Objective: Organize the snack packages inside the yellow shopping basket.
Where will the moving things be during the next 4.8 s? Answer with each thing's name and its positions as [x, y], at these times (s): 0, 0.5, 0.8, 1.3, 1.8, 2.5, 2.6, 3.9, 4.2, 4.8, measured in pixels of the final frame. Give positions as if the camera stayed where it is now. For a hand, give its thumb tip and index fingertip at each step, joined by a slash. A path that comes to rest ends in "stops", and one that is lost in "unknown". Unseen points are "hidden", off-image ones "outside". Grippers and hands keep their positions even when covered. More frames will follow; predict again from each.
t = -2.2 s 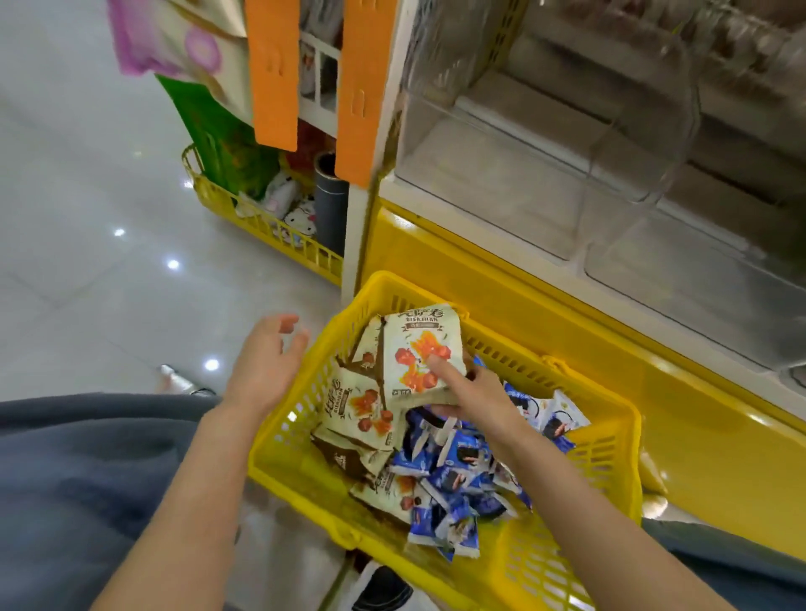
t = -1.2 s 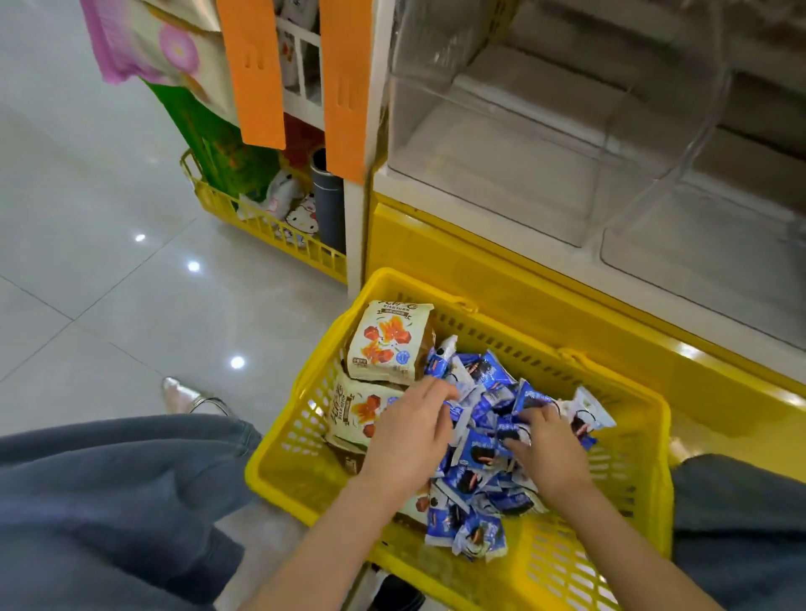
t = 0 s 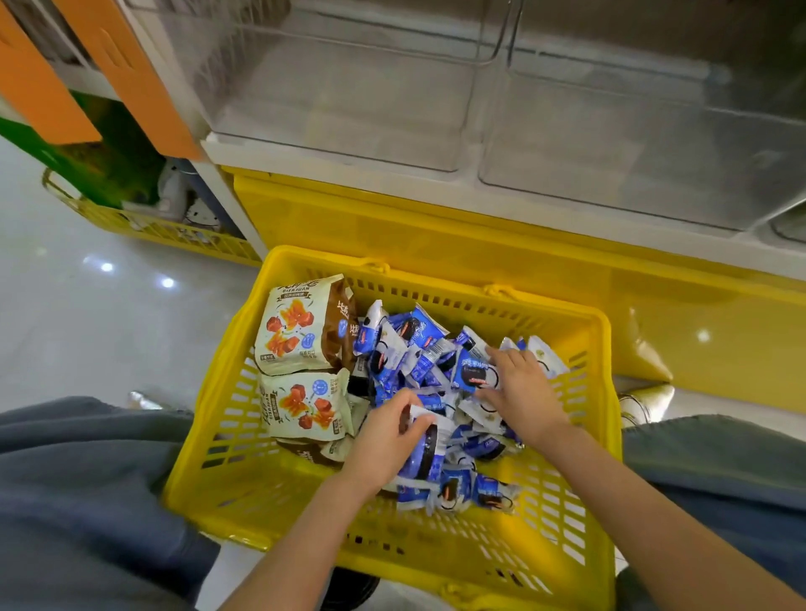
bunch of small blue cookie packets: [443, 403] [449, 403] [451, 406] [441, 408] [447, 412] [457, 425] [453, 422] [458, 428] [468, 429] [454, 423]
left hand: [434, 411]/[424, 414] [442, 475]/[445, 471] [431, 350]/[428, 325] [406, 330]/[387, 320] [452, 374]/[439, 360] [410, 390]/[395, 356] [405, 401]/[391, 370] [461, 479]/[461, 451] [436, 422]/[426, 392] [450, 450]/[429, 401]
right hand: [472, 384]/[485, 340] [491, 481]/[489, 459] [457, 367]/[456, 344] [417, 342]/[433, 337] [470, 384]/[479, 357] [488, 381]/[492, 344] [476, 372]/[480, 335] [456, 481]/[461, 433] [482, 487]/[483, 453] [478, 415]/[470, 356]

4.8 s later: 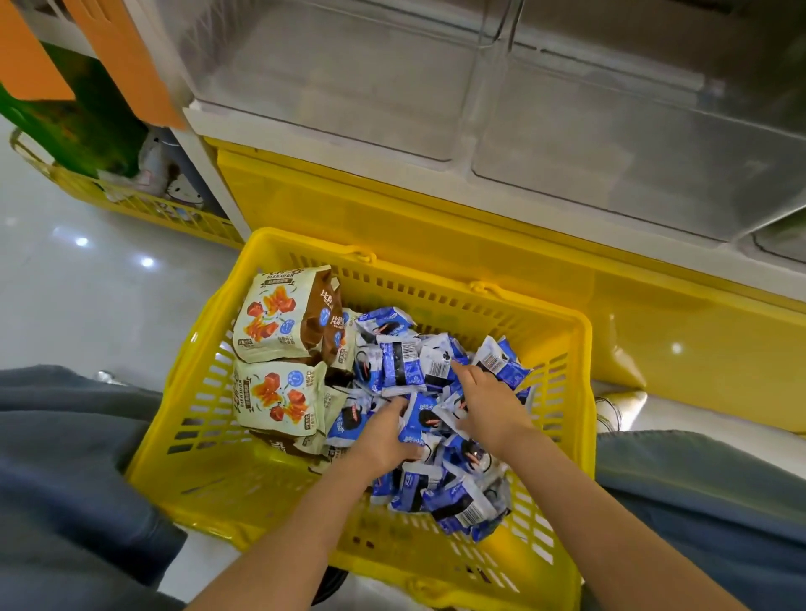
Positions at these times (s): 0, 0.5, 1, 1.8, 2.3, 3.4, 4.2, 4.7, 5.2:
bunch of small blue cookie packets: [431, 418] [433, 418] [438, 418] [431, 426] [431, 430] [438, 431] [432, 427] [437, 429] [444, 433]
left hand: [425, 445]/[407, 396] [420, 422]/[421, 422] [439, 499]/[441, 492] [419, 375]/[392, 346] [412, 385]/[398, 358] [414, 389]/[408, 360] [399, 376]/[389, 360] [442, 463]/[439, 435] [435, 420]/[430, 383]
right hand: [455, 411]/[451, 352] [454, 438]/[458, 408] [475, 507]/[481, 476] [431, 371]/[444, 328] [418, 405]/[438, 355] [459, 376]/[473, 338] [413, 358]/[436, 334] [453, 450]/[474, 417] [447, 434]/[460, 377]

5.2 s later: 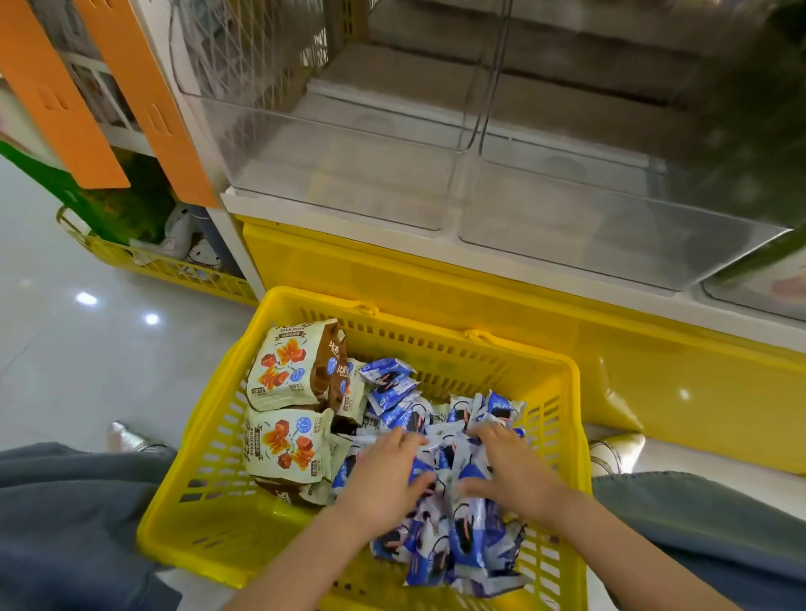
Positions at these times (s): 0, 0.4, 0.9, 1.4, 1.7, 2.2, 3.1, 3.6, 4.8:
bunch of small blue cookie packets: [447, 476] [431, 468] [432, 473] [441, 469] [448, 489] [444, 503] [434, 472] [423, 494] [423, 472]
left hand: [437, 463]/[432, 427] [404, 389]/[385, 353] [406, 393]/[396, 368] [408, 389]/[407, 368] [436, 438]/[426, 418] [428, 456]/[428, 425] [225, 370]/[227, 382] [259, 407]/[251, 376] [351, 400]/[338, 370]
right hand: [450, 478]/[460, 421] [408, 412]/[432, 378] [405, 419]/[417, 395] [409, 404]/[407, 388] [429, 446]/[425, 444] [439, 449]/[437, 417] [350, 466]/[363, 455] [378, 438]/[390, 454] [429, 401]/[433, 416]

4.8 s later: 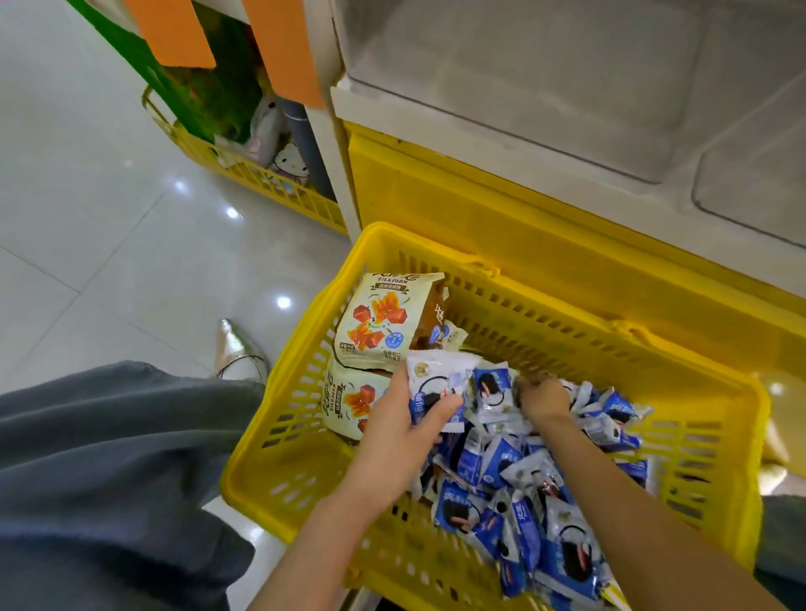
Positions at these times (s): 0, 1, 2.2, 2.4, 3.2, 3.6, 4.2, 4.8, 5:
cream and brown snack bag: hidden [558, 383] [393, 291] [383, 290] [385, 296] stops
cream and brown snack bag: hidden hidden hidden hidden hidden hidden [536, 396] [518, 475] [483, 458]
bunch of small blue cookie packets: [523, 479] [544, 530] [498, 505] [498, 505] [528, 488] [530, 477] [536, 493] [554, 588] [554, 588]
left hand: [460, 392]/[448, 352] [496, 429]/[465, 393] [295, 346]/[301, 344] [297, 340]/[298, 345] [527, 371]/[533, 358] [534, 388]/[537, 371] [523, 379]/[543, 368] [520, 454]/[552, 454] [451, 411]/[464, 387]
right hand: [523, 377]/[523, 393] [627, 377]/[635, 388] [397, 281]/[421, 303] [399, 276]/[429, 272] [553, 399]/[575, 373] [586, 425]/[597, 412] [589, 411]/[592, 394] [507, 487]/[522, 402] [479, 479]/[512, 407]

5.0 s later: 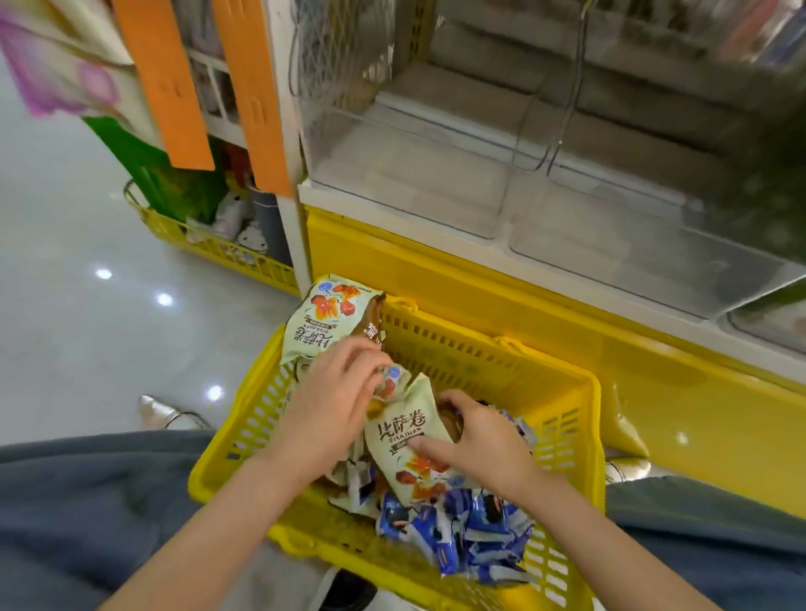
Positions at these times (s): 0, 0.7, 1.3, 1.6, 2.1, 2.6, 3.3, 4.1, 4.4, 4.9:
cream and brown snack bag: [412, 441] [315, 446] [294, 450] [294, 450] [294, 450] [294, 450] [294, 450] hidden hidden hidden
cream and brown snack bag: hidden hidden hidden hidden hidden [384, 491] [415, 400] [284, 433] [284, 438] [260, 450]
bunch of small blue cookie packets: [466, 519] [466, 519] [444, 463] [450, 467] [453, 475] [451, 481] [451, 481] [451, 481] [451, 481] [436, 485]
left hand: [379, 376]/[388, 363] [243, 378]/[255, 393] [246, 373]/[254, 396] [246, 373]/[253, 400] [248, 373]/[255, 398] [248, 372]/[256, 395] [286, 375]/[293, 378] [217, 399]/[231, 407] [222, 403]/[236, 422] [307, 389]/[320, 378]
right hand: [405, 439]/[428, 394] [311, 451]/[322, 427] [361, 434]/[364, 435] [356, 491]/[363, 467] [384, 486]/[395, 465] [392, 457]/[398, 460] [450, 392]/[463, 411] [293, 418]/[317, 400] [289, 420]/[320, 391] [450, 439]/[463, 410]

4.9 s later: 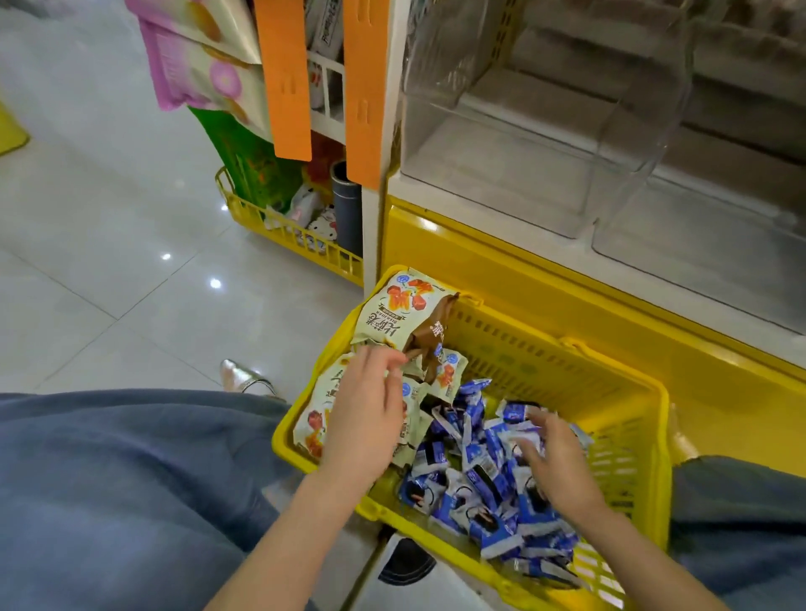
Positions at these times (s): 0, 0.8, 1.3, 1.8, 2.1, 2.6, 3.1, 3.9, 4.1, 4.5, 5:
bunch of small blue cookie packets: [491, 479] [494, 481] [498, 483] [498, 479] [496, 471] [494, 460] [492, 470] [497, 458] [497, 459] [504, 461] [503, 458]
left hand: [398, 364]/[409, 356] [472, 453]/[429, 438] [503, 470]/[474, 454] [481, 450]/[464, 437] [479, 406]/[463, 395] [477, 397]/[460, 383] [477, 412]/[466, 396] [489, 407]/[495, 388] [479, 410]/[490, 393] [490, 436]/[484, 416] [510, 474]/[493, 449]
right hand: [512, 434]/[525, 408] [502, 486]/[536, 451] [523, 420]/[552, 404] [528, 489]/[552, 492] [501, 484]/[521, 497] [485, 464]/[485, 475] [500, 491]/[515, 516] [545, 424]/[568, 418] [544, 410]/[541, 407] [526, 457]/[533, 446] [496, 470]/[498, 461]

